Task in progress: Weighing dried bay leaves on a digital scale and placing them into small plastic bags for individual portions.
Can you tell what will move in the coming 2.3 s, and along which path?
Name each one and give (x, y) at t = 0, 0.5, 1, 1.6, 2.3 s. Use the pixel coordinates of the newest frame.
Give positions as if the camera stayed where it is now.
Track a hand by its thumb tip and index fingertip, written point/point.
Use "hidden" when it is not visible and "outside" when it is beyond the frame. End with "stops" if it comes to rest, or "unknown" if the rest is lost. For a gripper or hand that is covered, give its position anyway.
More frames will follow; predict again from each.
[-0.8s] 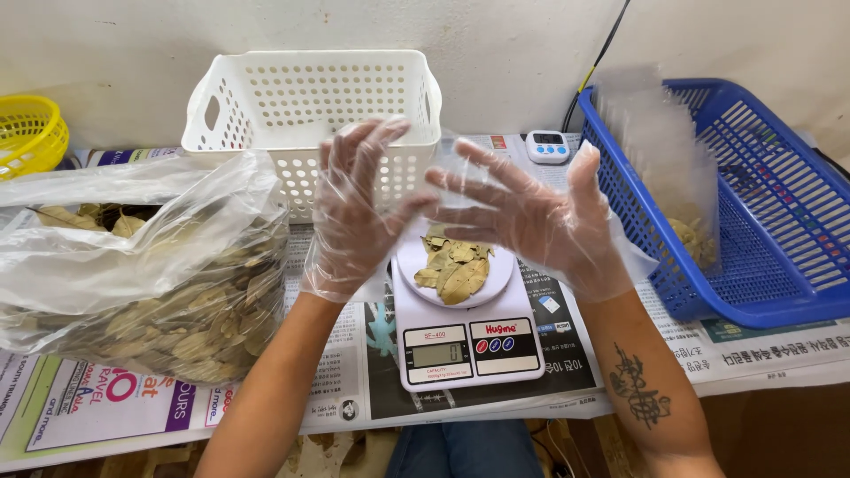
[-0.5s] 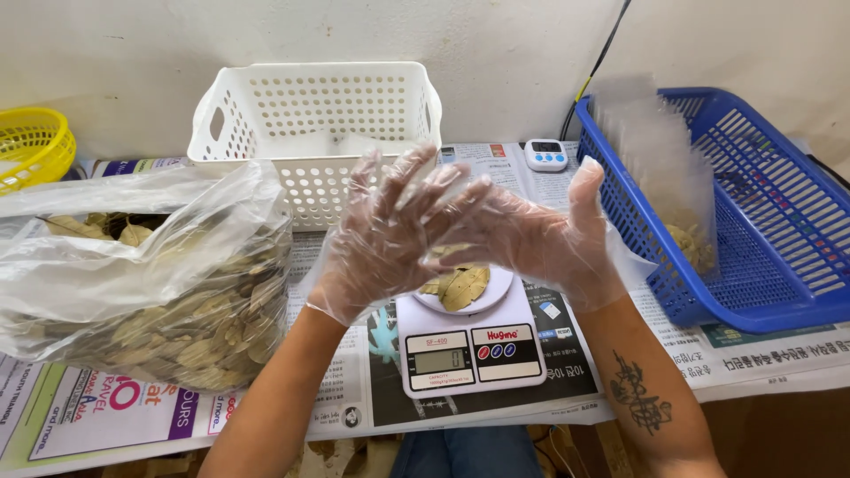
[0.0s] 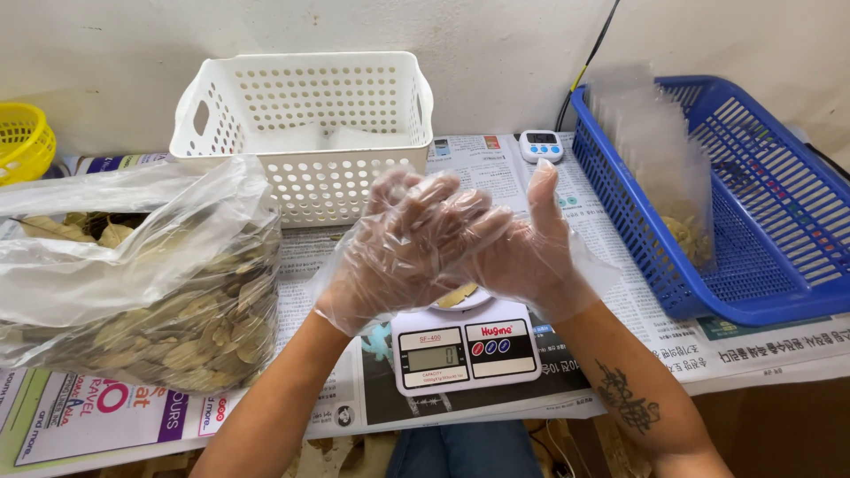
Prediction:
small pile of dried bay leaves: (457, 296) (457, 296) (457, 296) (457, 296) (447, 244)
left hand: (476, 262)/(500, 213) (466, 249)/(476, 204) (485, 269)/(521, 217) (403, 217)/(386, 140) (398, 225)/(371, 154)
right hand: (551, 160)/(413, 189) (539, 175)/(425, 207) (544, 176)/(401, 181) (468, 256)/(446, 204) (430, 260)/(406, 215)

